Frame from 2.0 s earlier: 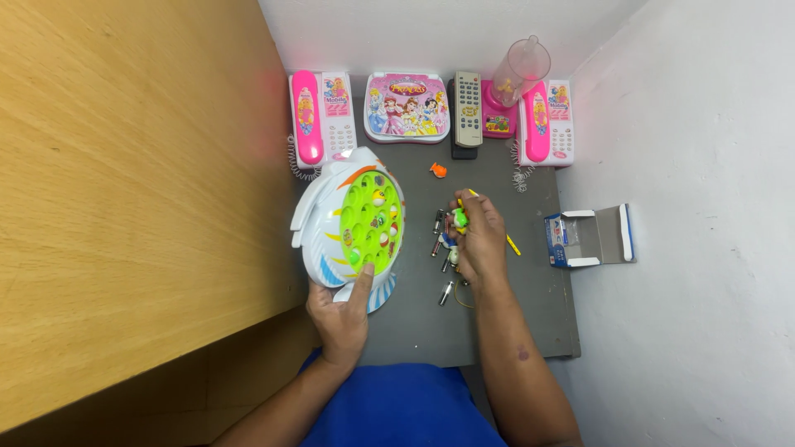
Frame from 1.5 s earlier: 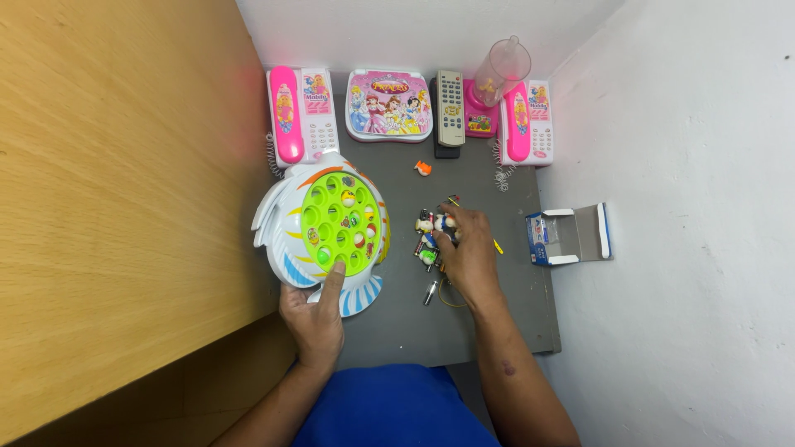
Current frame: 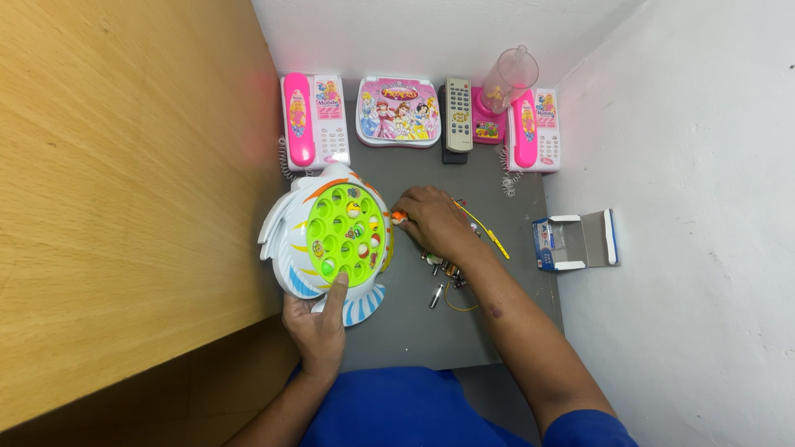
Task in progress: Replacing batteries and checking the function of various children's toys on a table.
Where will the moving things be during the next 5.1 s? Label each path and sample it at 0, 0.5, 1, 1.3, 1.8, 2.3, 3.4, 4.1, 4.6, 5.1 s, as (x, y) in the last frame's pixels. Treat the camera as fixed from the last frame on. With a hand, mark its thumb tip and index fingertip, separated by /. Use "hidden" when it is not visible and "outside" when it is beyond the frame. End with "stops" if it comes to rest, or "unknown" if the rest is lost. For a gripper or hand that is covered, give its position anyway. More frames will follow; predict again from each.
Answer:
fish-shaped fishing game toy: (330, 237) (335, 234) (356, 236) (408, 231) (435, 229) (429, 223) (327, 200) (383, 245) (423, 241) (439, 260)
orange toy fish: (399, 216) (457, 207) stops
handful of colorful toy fish: (364, 232) (364, 232) hidden hidden hidden (466, 233) (431, 211) (445, 214) stops
left hand: (344, 279)/(322, 260) (347, 275)/(326, 258) (369, 282)/(343, 260) (402, 285)/(389, 243) (428, 287)/(441, 246) (421, 276)/(416, 242) (335, 238)/(313, 221) (387, 310)/(381, 284) (378, 337)/(322, 270) (359, 267)/(406, 269)
right hand: (403, 231)/(393, 211) (384, 239)/(386, 223) (401, 214)/(398, 208) (449, 217)/(427, 201) (473, 228)/(449, 211) (491, 217)/(471, 211) (403, 244)/(410, 226) (476, 277)/(434, 236) (494, 261)/(471, 244) (525, 234)/(496, 229)

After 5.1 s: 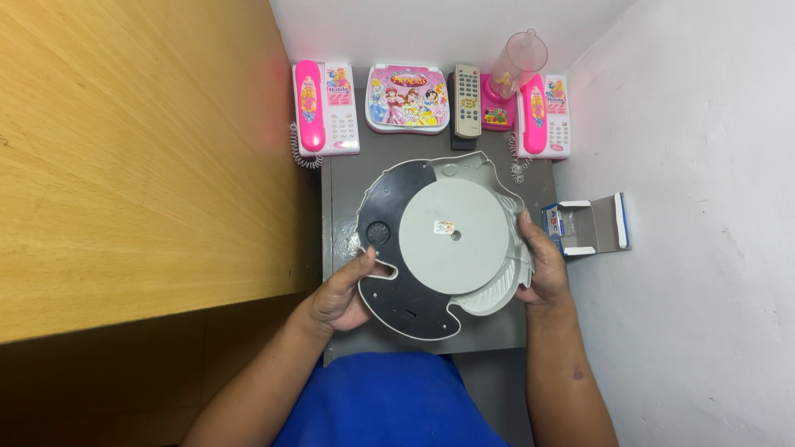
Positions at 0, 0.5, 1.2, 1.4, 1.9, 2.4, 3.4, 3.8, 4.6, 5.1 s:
fish-shaped fishing game toy: (445, 243) (413, 210) (389, 243) (377, 243) (383, 239) (356, 212) (353, 257) (351, 255) (345, 247) (341, 249)
black battery cover: (411, 308) (411, 308) (394, 304) (394, 303) (427, 284) (499, 269) stops
blue and white AA battery: hidden hidden hidden hidden (401, 278) (401, 278) (401, 278) (401, 278) (396, 301) (501, 239)
left hand: (366, 248)/(412, 251) (387, 220)/(389, 202) (373, 265)/(376, 252) (358, 263)/(357, 242) (364, 261)/(362, 238) (343, 246)/(332, 221) (361, 303)/(356, 292) (357, 300)/(347, 284) (356, 292)/(348, 277) (346, 293)/(335, 273)
right hand: (529, 217)/(500, 214) (433, 278)/(445, 264) (400, 326)/(396, 314) (395, 319)/(387, 315) (437, 285)/(440, 272) (495, 261)/(507, 251) (371, 327)/(379, 317) (385, 316)/(386, 304) (384, 331)/(377, 318) (494, 243)/(500, 237)

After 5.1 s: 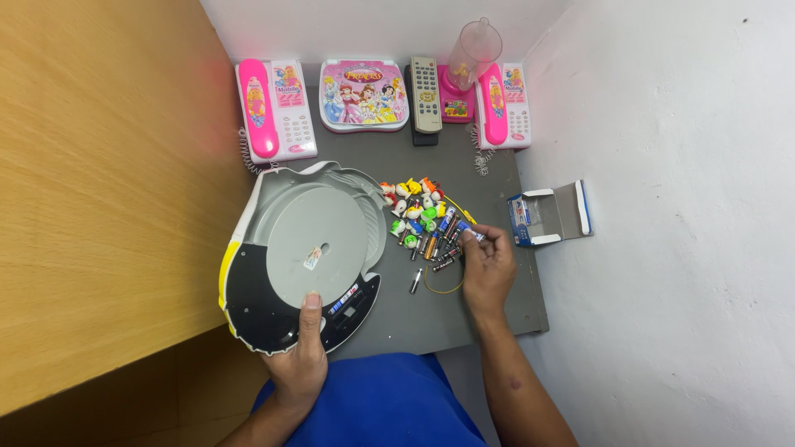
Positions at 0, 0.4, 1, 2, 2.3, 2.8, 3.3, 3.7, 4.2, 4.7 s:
fish-shaped fishing game toy: (306, 256) (305, 246) (325, 235) (399, 316) (381, 293) (307, 248) (311, 257) (309, 256) (314, 248) (323, 253)
blue and white AA battery: (344, 299) (344, 299) (344, 299) hidden hidden (486, 215) (460, 204) (458, 212) stops
left hand: (314, 301)/(302, 282) (307, 288)/(294, 265) (327, 283)/(317, 259) (380, 335)/(356, 322) (381, 324)/(347, 302) (301, 286)/(289, 264) (292, 280)/(287, 261) (286, 275)/(288, 265) (296, 298)/(292, 289) (288, 328)/(262, 311)
right hand: (468, 235)/(473, 228) (468, 234)/(473, 230) (422, 256)/(419, 262) (427, 267)/(388, 258) (393, 283)/(382, 263) (481, 210)/(494, 196) (457, 204)/(463, 196) (485, 228)/(489, 217) (488, 263)/(489, 257) (428, 298)/(435, 292)

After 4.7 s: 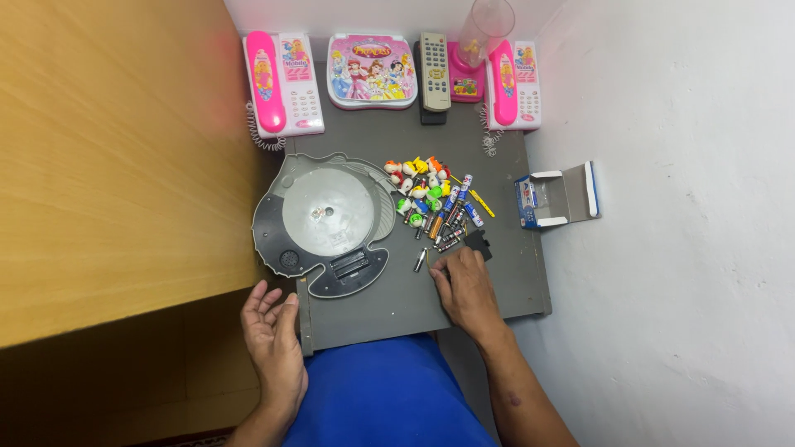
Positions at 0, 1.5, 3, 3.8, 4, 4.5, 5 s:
yellow tester wire with small bulb: (437, 272) (440, 273) (493, 286) stops
left hand: (291, 301)/(265, 285) (417, 315)/(417, 308) (408, 167)/(410, 156) (422, 230)/(425, 217) (420, 218)/(424, 205) (421, 294)/(431, 280) (390, 248)/(395, 238)
right hand: (430, 275)/(437, 269) (444, 292)/(423, 290) (511, 281)/(500, 286) (503, 282)/(492, 286) stops

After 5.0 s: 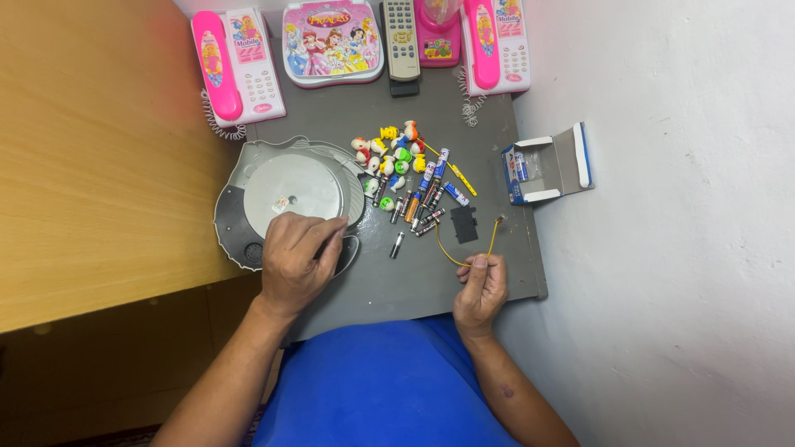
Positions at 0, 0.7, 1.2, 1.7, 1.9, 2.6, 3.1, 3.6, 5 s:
blue and white AA battery: (426, 176) (426, 176) (426, 176) hidden hidden hidden (362, 196) (363, 219) (374, 263)
yellow tester wire with small bulb: (468, 264) (468, 267) (467, 268) (468, 268) (468, 267) (467, 266) (466, 265) (433, 262) (428, 261)
left hand: (341, 231)/(342, 220) (361, 226)/(362, 213) (389, 198)/(391, 183) (412, 191)/(432, 169) (420, 190)/(424, 173) (432, 182)/(441, 148) (364, 198)/(373, 184) (343, 216)/(372, 204) (388, 290)/(387, 263)
right hand: (480, 259)/(471, 263) (479, 261)/(470, 264) (477, 261)/(467, 265) (480, 262)/(471, 265) (481, 262)/(471, 264) (479, 260)/(470, 263) (477, 258)/(467, 261) (462, 239)/(446, 255) (447, 214)/(449, 189)

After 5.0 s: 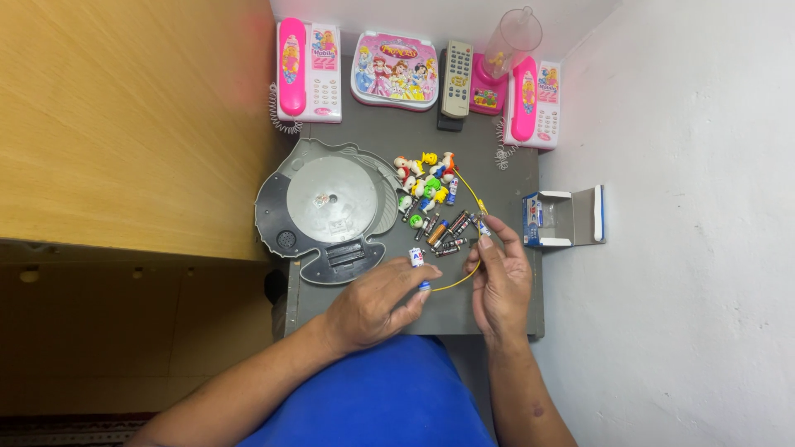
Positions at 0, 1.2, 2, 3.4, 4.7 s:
blue and white AA battery: (420, 268) (446, 276) (447, 274) (368, 272) (345, 237)
left hand: (426, 296)/(435, 271) (430, 307)/(453, 287) (432, 306)/(453, 286) (367, 303)/(379, 290) (319, 269)/(317, 259)
right hand: (484, 242)/(488, 221) (468, 253)/(462, 234) (462, 255)/(452, 241) (441, 223)/(447, 202) (357, 245)/(366, 222)

